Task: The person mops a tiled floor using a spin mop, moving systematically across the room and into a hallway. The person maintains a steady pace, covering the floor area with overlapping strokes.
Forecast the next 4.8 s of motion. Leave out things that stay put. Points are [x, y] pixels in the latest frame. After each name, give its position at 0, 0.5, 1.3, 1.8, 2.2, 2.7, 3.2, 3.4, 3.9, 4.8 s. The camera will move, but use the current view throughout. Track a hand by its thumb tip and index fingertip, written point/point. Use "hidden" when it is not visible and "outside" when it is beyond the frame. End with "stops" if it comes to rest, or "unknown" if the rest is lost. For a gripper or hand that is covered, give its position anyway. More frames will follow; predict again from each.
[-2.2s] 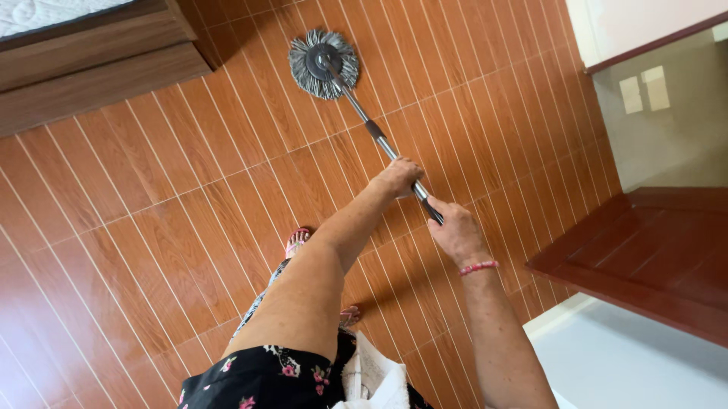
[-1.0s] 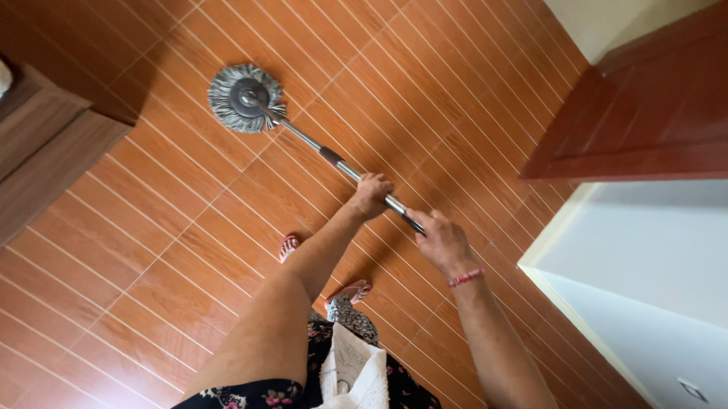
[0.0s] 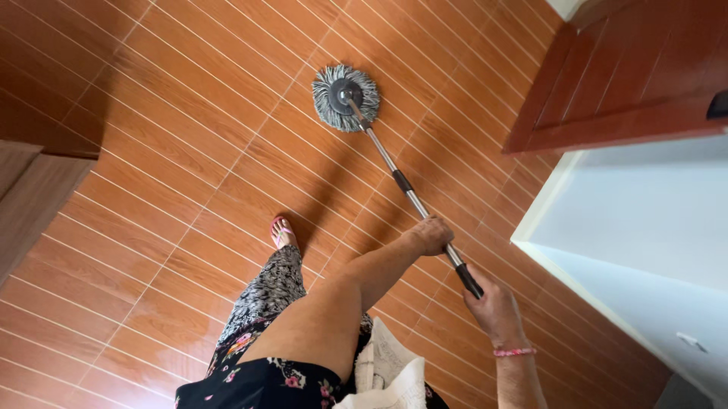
spin mop with grey round head and metal handle: [387, 159] [290, 74] outside outside outside outside outside outside outside outside
left hand: [447, 249]/[442, 243] [368, 151]/[367, 150] [332, 58]/[321, 50] [321, 23]/[313, 11] [373, 45]/[368, 36] [437, 51]/[438, 43] outside outside outside outside
right hand: [467, 288]/[469, 262] [383, 176]/[382, 150] [335, 63]/[335, 40] outside [373, 18]/[377, 9] [451, 23]/[459, 21] outside outside outside outside

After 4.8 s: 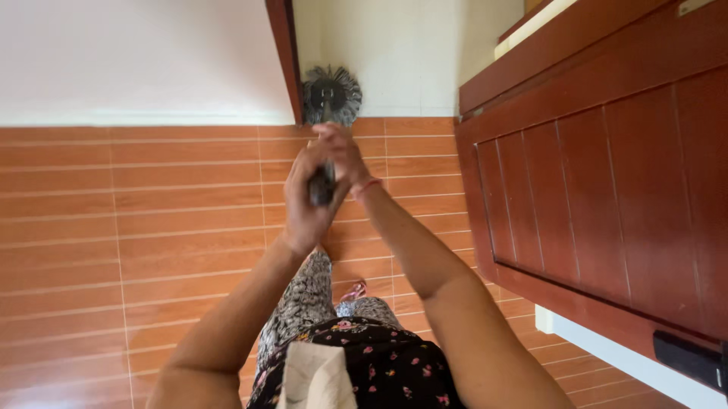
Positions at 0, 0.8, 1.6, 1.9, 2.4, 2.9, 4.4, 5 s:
spin mop with grey round head and metal handle: [326, 118] [421, 51] outside outside outside outside outside outside
left hand: [352, 178]/[336, 152] [443, 103]/[424, 91] [512, 12]/[499, 1] outside outside outside outside outside
right hand: [314, 156]/[312, 147] [393, 88]/[395, 90] [406, 53]/[413, 50] [357, 29]/[362, 22] outside outside outside outside

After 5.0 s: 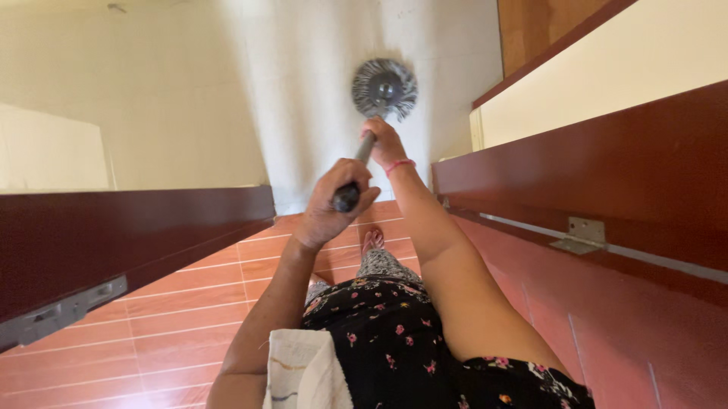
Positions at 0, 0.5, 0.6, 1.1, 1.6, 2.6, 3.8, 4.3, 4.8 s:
spin mop with grey round head and metal handle: [379, 114] [417, 93] [411, 87] [324, 32] outside outside outside outside outside
left hand: [377, 195]/[362, 188] [409, 170]/[397, 161] [398, 153]/[385, 146] [304, 68]/[285, 65] outside outside outside outside outside
right hand: [364, 135]/[366, 137] [393, 120]/[401, 114] [386, 111]/[393, 109] [320, 78]/[325, 77] [318, 47]/[320, 45] [451, 12]/[458, 11] [386, 12]/[394, 8] [317, 28]/[321, 20] outside

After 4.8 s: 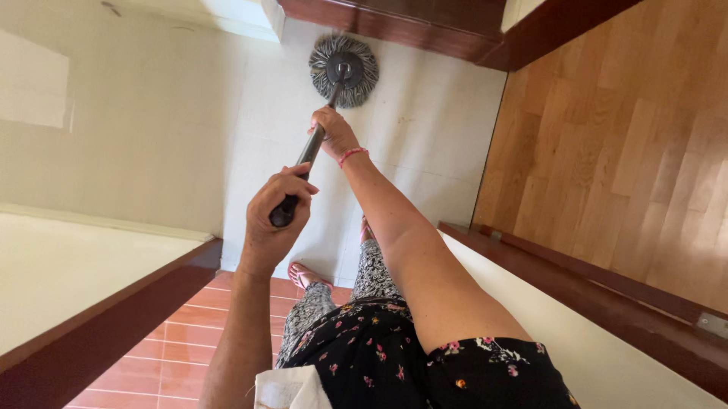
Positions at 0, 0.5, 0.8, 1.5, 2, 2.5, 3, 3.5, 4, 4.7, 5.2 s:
spin mop with grey round head and metal handle: [331, 105] [476, 112] [503, 111] [372, 101] [266, 108] [320, 165] [375, 240] [272, 230] [117, 301] [236, 258] [346, 271]
left hand: [306, 200]/[304, 200] [433, 187]/[438, 182] [475, 202]/[482, 191] [342, 205]/[345, 200] [265, 228]/[254, 223] [271, 249]/[259, 242] [349, 315]/[350, 307] [234, 343]/[227, 335] [161, 399]/[138, 407] [258, 362]/[233, 347] [284, 373]/[279, 361]
right hand: [311, 130]/[316, 127] [429, 130]/[432, 129] [446, 134]/[455, 133] [348, 127]/[353, 128] [267, 147]/[274, 141] [307, 172]/[318, 172] [371, 217]/[377, 219] [282, 220]/[294, 217] [177, 281]/[176, 275] [260, 245]/[262, 239] [337, 242]/[345, 240]

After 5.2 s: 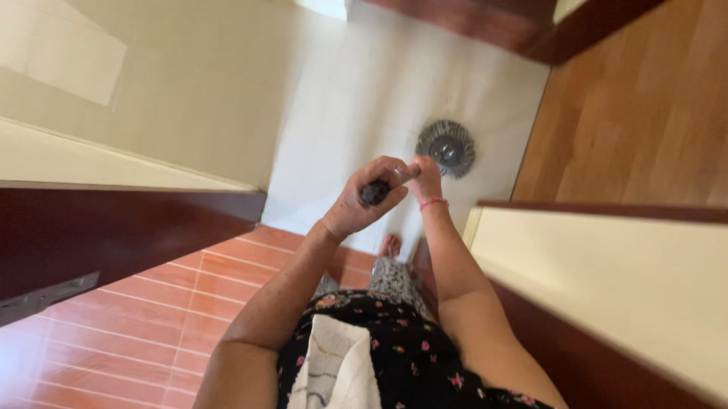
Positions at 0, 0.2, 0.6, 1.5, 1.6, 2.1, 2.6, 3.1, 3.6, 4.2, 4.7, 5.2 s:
spin mop with grey round head and metal handle: [433, 160] [413, 173] [305, 183] [389, 218] [411, 226] [430, 244] [302, 188] [258, 170] [372, 131] [461, 115] [450, 73] [429, 18]
left hand: [404, 192]/[407, 171] [377, 222]/[380, 210] [269, 244]/[269, 236] [353, 275]/[354, 265] [369, 276]/[370, 265] [381, 269]/[381, 266] [260, 259]/[260, 255] [235, 245]/[229, 244] [374, 179]/[373, 162] [496, 172]/[504, 160] [469, 145]/[470, 135] [429, 76]/[429, 62]
right hand: [403, 169]/[411, 167] [387, 181]/[396, 181] [293, 193]/[304, 192] [358, 208]/[366, 209] [377, 213]/[385, 216] [391, 218]/[400, 224] [281, 195]/[289, 194] [258, 187]/[264, 184] [356, 150]/[361, 152] [430, 138]/[440, 135] [421, 112]/[429, 111] [413, 72]/[421, 63]

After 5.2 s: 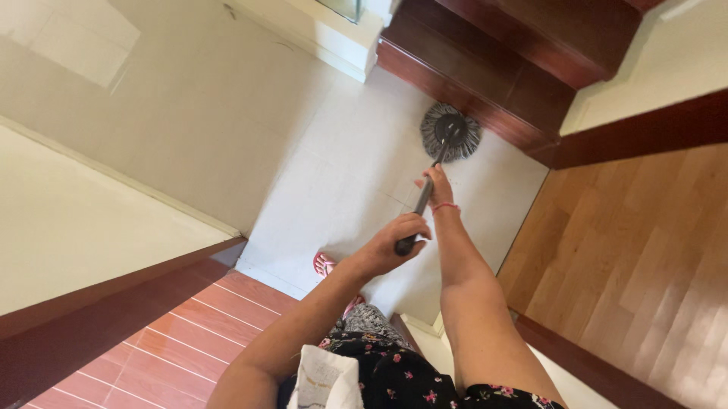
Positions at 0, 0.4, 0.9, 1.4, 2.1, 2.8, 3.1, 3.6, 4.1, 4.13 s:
spin mop with grey round head and metal handle: [439, 157] [396, 132] [334, 130] [300, 167] [269, 124] [136, 199] [121, 167] [126, 80] [195, 9] [193, 8]
left hand: [426, 244]/[428, 236] [374, 218]/[379, 204] [348, 205]/[343, 189] [337, 259]/[334, 252] [288, 207]/[281, 202] [211, 237]/[193, 239] [210, 200]/[194, 200] [162, 101]/[146, 90] [200, 37]/[188, 24] [195, 40]/[183, 28]
right hand: [415, 180]/[424, 174] [377, 162]/[384, 157] [315, 173]/[326, 166] [292, 214]/[297, 210] [289, 166]/[294, 161] [200, 228]/[198, 222] [193, 204]/[188, 198] [187, 144]/[185, 132] [236, 83]/[235, 73] [233, 86]/[232, 76]

